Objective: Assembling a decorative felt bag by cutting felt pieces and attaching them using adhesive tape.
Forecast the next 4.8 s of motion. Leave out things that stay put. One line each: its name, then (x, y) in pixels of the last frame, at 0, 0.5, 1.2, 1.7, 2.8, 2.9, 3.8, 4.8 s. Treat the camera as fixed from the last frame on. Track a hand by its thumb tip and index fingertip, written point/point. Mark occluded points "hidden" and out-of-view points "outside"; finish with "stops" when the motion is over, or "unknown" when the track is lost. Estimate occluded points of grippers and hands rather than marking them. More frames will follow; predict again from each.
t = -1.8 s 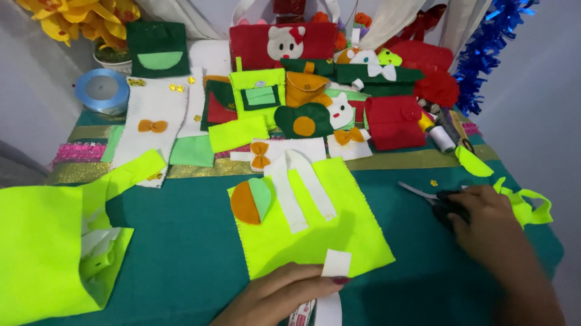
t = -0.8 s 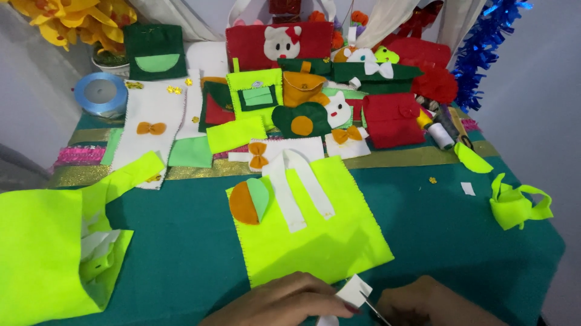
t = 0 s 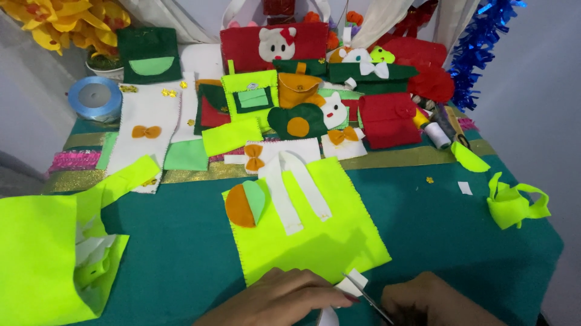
black-handled scissors: (379, 310) (392, 279) (428, 227) stops
roll of white double-sided tape: (328, 318) (302, 314) (166, 277) (151, 278) (165, 283) stops
small white piece of tape: hidden (369, 256) (403, 215) (393, 205) (337, 259) (334, 258) (322, 265) (322, 253)
left hand: outside/(356, 298) (290, 325)/(315, 283) (200, 295)/(205, 255) (205, 285)/(212, 224) (332, 259)/(333, 255) (328, 256)/(327, 259) (321, 261)/(317, 261) (315, 248)/(315, 262)
right hand: (376, 315)/(386, 325) (381, 308)/(381, 270) (436, 243)/(443, 209) (403, 212)/(398, 202) (338, 261)/(346, 247) (335, 265)/(343, 250) (502, 196)/(493, 179) (331, 263)/(329, 261)

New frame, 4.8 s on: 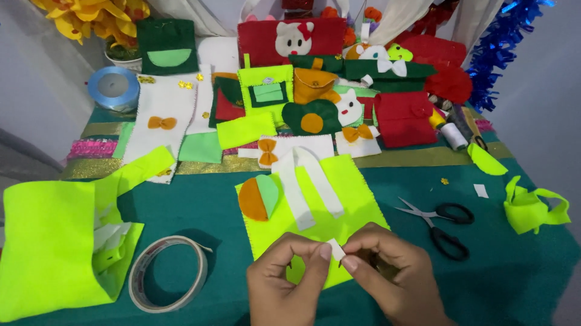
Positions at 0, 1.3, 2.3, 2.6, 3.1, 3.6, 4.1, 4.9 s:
small white piece of tape: (335, 249) (324, 243) (275, 188) hidden hidden hidden hidden hidden
left hand: (329, 243)/(328, 258) (317, 238)/(316, 241) (263, 195)/(256, 215) (258, 194)/(256, 215) (261, 195)/(252, 214) (259, 194)/(261, 215) (262, 186)/(265, 212) (259, 184)/(264, 212)
right hand: (344, 260)/(341, 257) (325, 251)/(329, 258) (282, 197)/(285, 199) (272, 204)/(282, 206) (269, 209)/(277, 208) (264, 205)/(270, 200) (262, 204)/(264, 198) (263, 211)/(260, 197)

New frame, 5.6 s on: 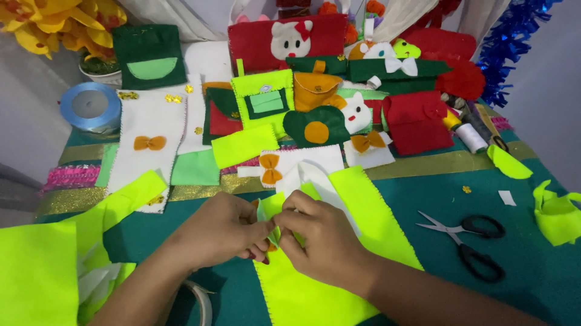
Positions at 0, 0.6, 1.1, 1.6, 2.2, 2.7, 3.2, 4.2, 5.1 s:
left hand: (276, 224)/(266, 245) (272, 230)/(266, 244) (273, 238)/(264, 248) (271, 229)/(259, 244) (268, 228)/(266, 244) (270, 226)/(265, 244) (271, 223)/(268, 242) (271, 225)/(272, 242) (271, 224)/(277, 235)
right hand: (278, 229)/(272, 225) (274, 230)/(273, 228) (273, 232)/(275, 231) (278, 230)/(280, 232) (279, 227)/(281, 230) (276, 227)/(276, 225) (279, 224)/(274, 223) (277, 226)/(277, 227) (291, 218)/(287, 220)

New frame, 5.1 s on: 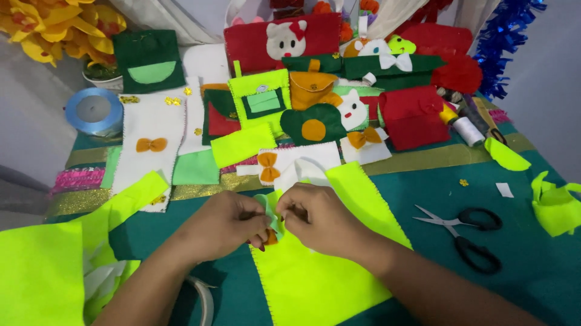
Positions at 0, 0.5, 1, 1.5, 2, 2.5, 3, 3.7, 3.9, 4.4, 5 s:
orange and mint-green felt circle: (270, 220) (269, 223) (269, 222) (269, 222) (268, 222) (268, 224) (270, 223) (266, 223) (264, 224) (274, 219) (278, 211)
white tape backing paper: hidden hidden hidden hidden hidden hidden (277, 213) (295, 178) (294, 174) (294, 173) (312, 171)
left hand: (267, 221)/(274, 231) (269, 222)/(274, 233) (270, 223)/(273, 238) (270, 226)/(273, 237) (270, 226)/(273, 241) (270, 222)/(272, 240) (270, 223)/(273, 238) (266, 233)/(264, 235) (263, 210)/(260, 225) (274, 225)/(265, 219) (288, 229)/(267, 200)
right hand: (288, 215)/(284, 217) (282, 219)/(281, 221) (283, 223)/(279, 224) (284, 219)/(280, 221) (280, 225)/(278, 226) (274, 226)/(278, 228) (284, 215)/(285, 216) (294, 187)/(295, 186) (294, 186)/(294, 183) (295, 186)/(295, 185) (313, 170)/(313, 170)

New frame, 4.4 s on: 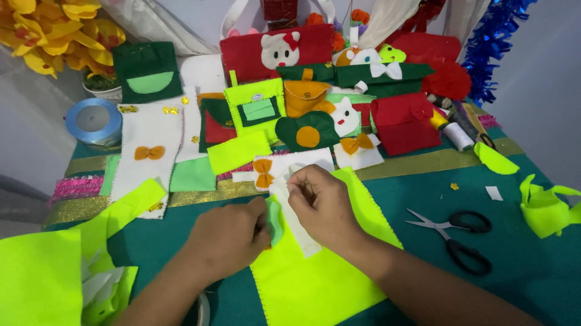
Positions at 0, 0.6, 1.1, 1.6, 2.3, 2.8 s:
orange and mint-green felt circle: (270, 223) (273, 215) (257, 219) stops
white tape backing paper: (289, 177) (305, 175) (305, 178) (467, 176) (482, 216) (482, 216)
left hand: (270, 229)/(261, 223) (284, 233)/(263, 204) (335, 249)/(272, 204) (326, 275)/(278, 216) (322, 264)/(272, 206) (322, 263)/(272, 207)
right hand: (290, 190)/(290, 189) (307, 175)/(307, 175) (309, 173)/(310, 174) (482, 170)/(473, 177) (301, 196)/(270, 190) (304, 198)/(289, 203)

